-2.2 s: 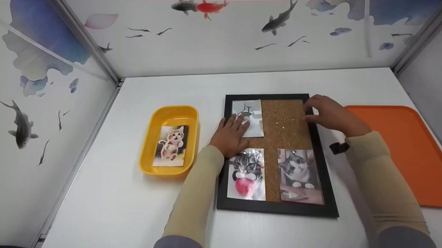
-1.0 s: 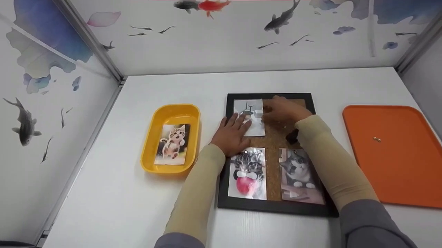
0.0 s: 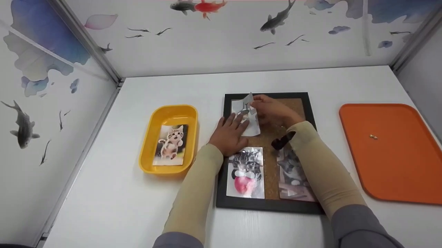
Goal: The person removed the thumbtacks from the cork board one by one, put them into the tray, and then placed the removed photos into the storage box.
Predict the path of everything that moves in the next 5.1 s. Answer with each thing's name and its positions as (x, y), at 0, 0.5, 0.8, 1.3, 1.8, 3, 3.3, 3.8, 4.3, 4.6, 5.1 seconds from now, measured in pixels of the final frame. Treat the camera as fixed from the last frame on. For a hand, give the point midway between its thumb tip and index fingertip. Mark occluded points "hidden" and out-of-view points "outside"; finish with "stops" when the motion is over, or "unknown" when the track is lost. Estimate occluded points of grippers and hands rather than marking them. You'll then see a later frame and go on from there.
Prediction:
right hand: (254, 103) (258, 108) (259, 108) stops

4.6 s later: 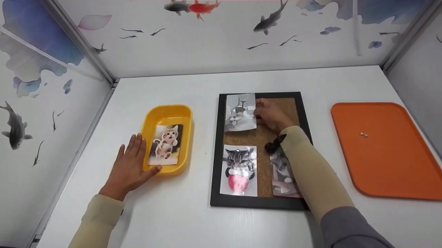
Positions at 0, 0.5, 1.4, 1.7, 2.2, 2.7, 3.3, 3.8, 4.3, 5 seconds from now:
pale gray-and-white cat photo: (240, 112) (241, 112) (238, 109) (229, 109) (214, 112) (185, 123) (161, 137) (160, 134) (158, 134) (160, 139)
right hand: (256, 109) (255, 108) (254, 104) (245, 103) (230, 105) (201, 115) (175, 128) (173, 127) (175, 129) (175, 133)

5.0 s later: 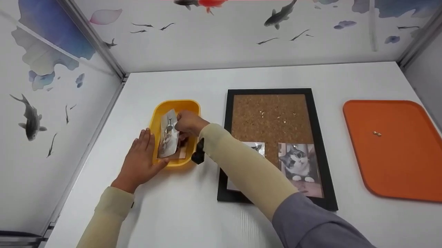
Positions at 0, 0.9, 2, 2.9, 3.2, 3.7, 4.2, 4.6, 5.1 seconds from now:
pale gray-and-white cat photo: (168, 134) (168, 137) (173, 142) stops
right hand: (183, 128) (174, 132) (180, 138) (213, 137) (222, 136) (251, 132) (274, 133) (285, 134) (295, 135)

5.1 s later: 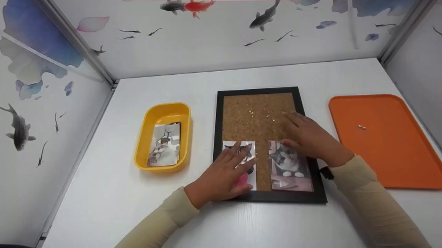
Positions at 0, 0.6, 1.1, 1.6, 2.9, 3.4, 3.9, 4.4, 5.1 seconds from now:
left hand: (257, 173) (281, 182) unknown
right hand: (283, 132) (290, 133) (291, 136) (290, 137) (290, 141) (290, 139) (290, 136) (285, 145) (290, 145)

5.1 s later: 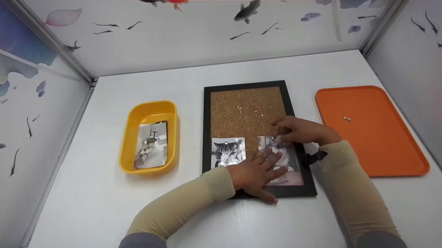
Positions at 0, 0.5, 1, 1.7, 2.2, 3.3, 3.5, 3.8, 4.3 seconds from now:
right hand: (279, 140) (276, 136) (275, 132) (274, 137) (273, 137) (275, 138) stops

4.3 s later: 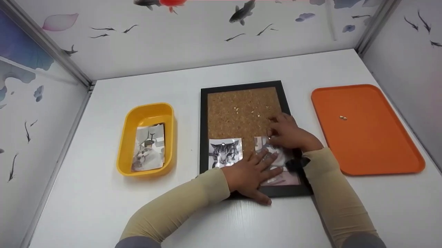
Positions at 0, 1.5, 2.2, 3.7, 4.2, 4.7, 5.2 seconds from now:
small metal thumbtack: (269, 138) (269, 139) (269, 138) (268, 138) (271, 136) (287, 134) (308, 134)
right hand: (273, 141) (274, 141) (274, 142) (274, 141) (276, 139) (291, 135) (311, 137)

